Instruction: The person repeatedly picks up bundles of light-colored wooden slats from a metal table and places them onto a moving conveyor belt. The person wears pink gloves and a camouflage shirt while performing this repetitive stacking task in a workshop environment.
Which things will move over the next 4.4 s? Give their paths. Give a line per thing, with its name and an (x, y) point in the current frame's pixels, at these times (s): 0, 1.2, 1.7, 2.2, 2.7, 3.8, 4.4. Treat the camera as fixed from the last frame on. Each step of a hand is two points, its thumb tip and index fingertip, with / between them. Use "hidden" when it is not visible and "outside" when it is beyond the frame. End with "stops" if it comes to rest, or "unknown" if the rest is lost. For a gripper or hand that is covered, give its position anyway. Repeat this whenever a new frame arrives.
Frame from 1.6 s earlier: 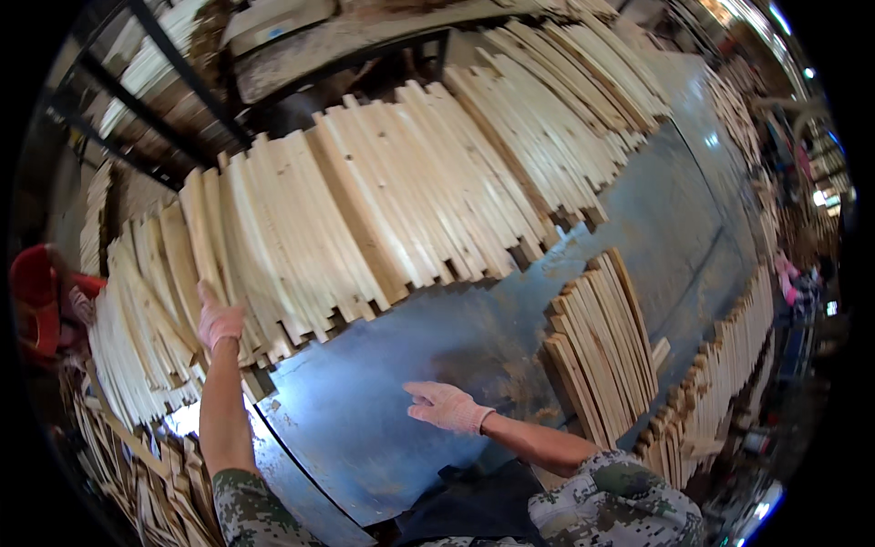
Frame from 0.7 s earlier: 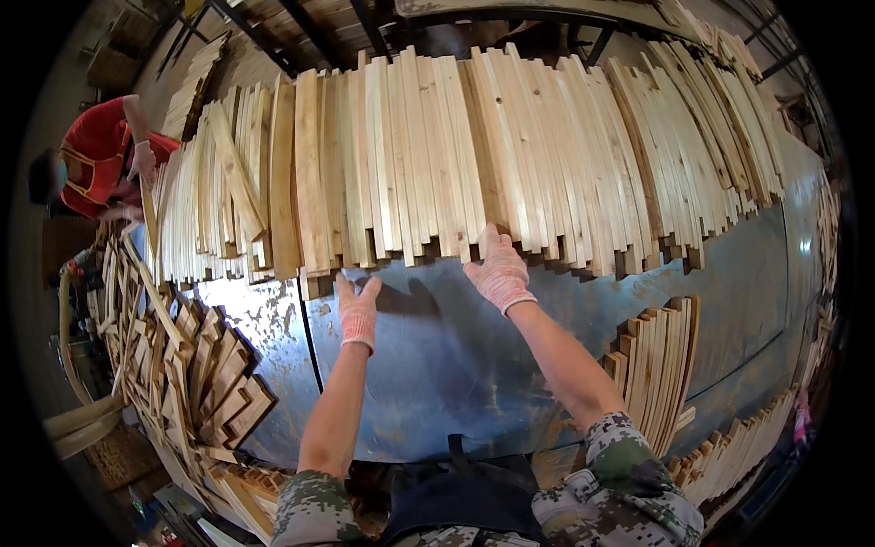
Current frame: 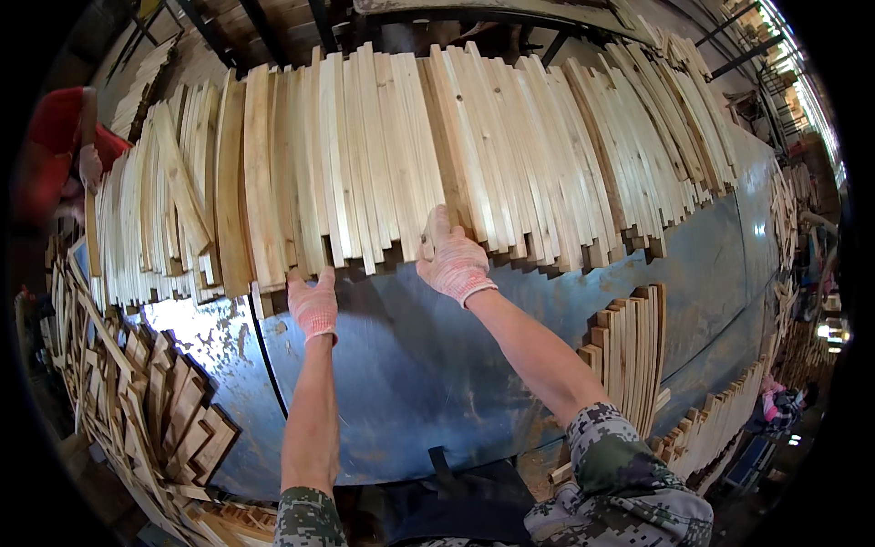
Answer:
wide bundle of pale wooden slats: (369, 160) (393, 362) (394, 358) (396, 353) (399, 357) (411, 360) (435, 374)
small bunch of pale wooden slats: (458, 144) (458, 144) (458, 144) (458, 144) (461, 162) (511, 358) (527, 370)
left hand: (330, 269)/(297, 270) (357, 437)/(326, 418) (364, 414)/(325, 391) (365, 416)/(325, 395) (367, 416)/(326, 394) (355, 410)/(337, 392) (375, 472)/(356, 441)
right hand: (427, 260)/(447, 208) (486, 401)/(507, 370) (473, 403)/(480, 372) (479, 260)/(520, 222) (489, 276)/(536, 238) (509, 375)/(518, 346) (534, 397)/(526, 374)

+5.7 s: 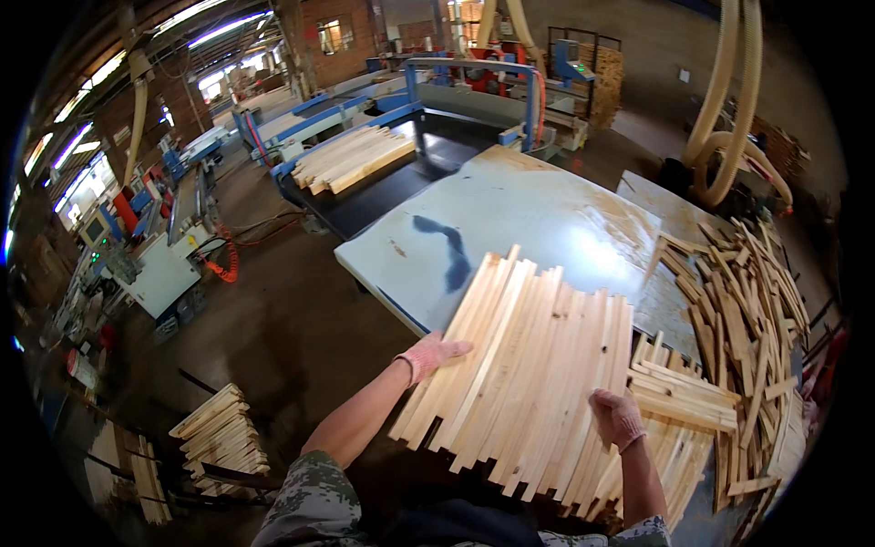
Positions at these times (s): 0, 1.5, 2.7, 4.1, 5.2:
wide bundle of pale wooden slats: (515, 375) (400, 192) (386, 181) (411, 144) hidden
small bunch of pale wooden slats: (606, 399) (436, 210) (436, 204) (422, 223) (422, 223)
left hand: (472, 345)/(458, 340) (392, 186)/(390, 173) (392, 192)/(397, 178) (297, 189)/(309, 199) (328, 348)/(336, 366)
right hand: (602, 394)/(602, 388) (434, 194)/(451, 204) (422, 191)/(450, 181) (400, 206)/(419, 208) (320, 431)/(318, 435)

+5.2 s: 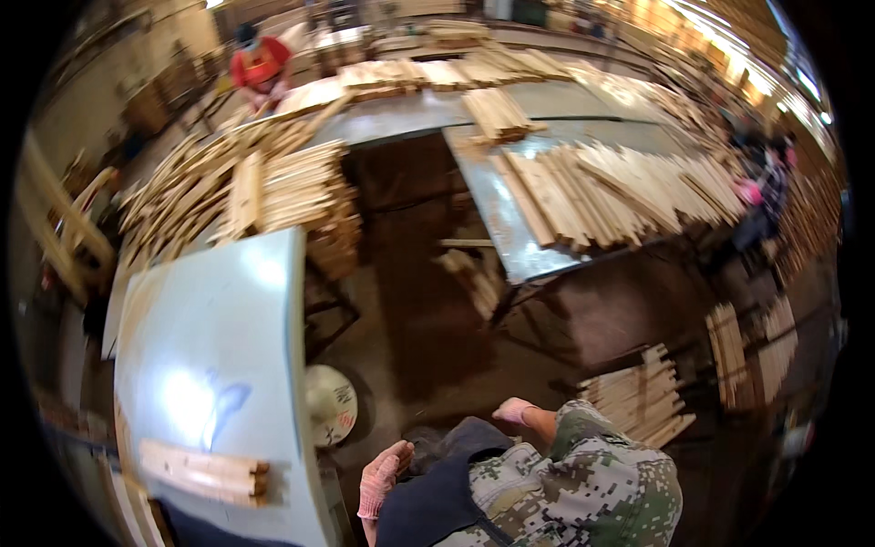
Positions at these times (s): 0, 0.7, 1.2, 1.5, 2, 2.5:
left hand: (394, 455)/(409, 444) (427, 310)/(432, 312) (405, 220)/(408, 228) (411, 196)/(413, 206) (415, 150)/(415, 159) (367, 123)/(361, 130)
right hand: (502, 417)/(509, 417) (503, 397)/(507, 402) (481, 303)/(481, 310) (474, 280)/(480, 291) (458, 192)/(459, 199) (446, 155)/(447, 161)

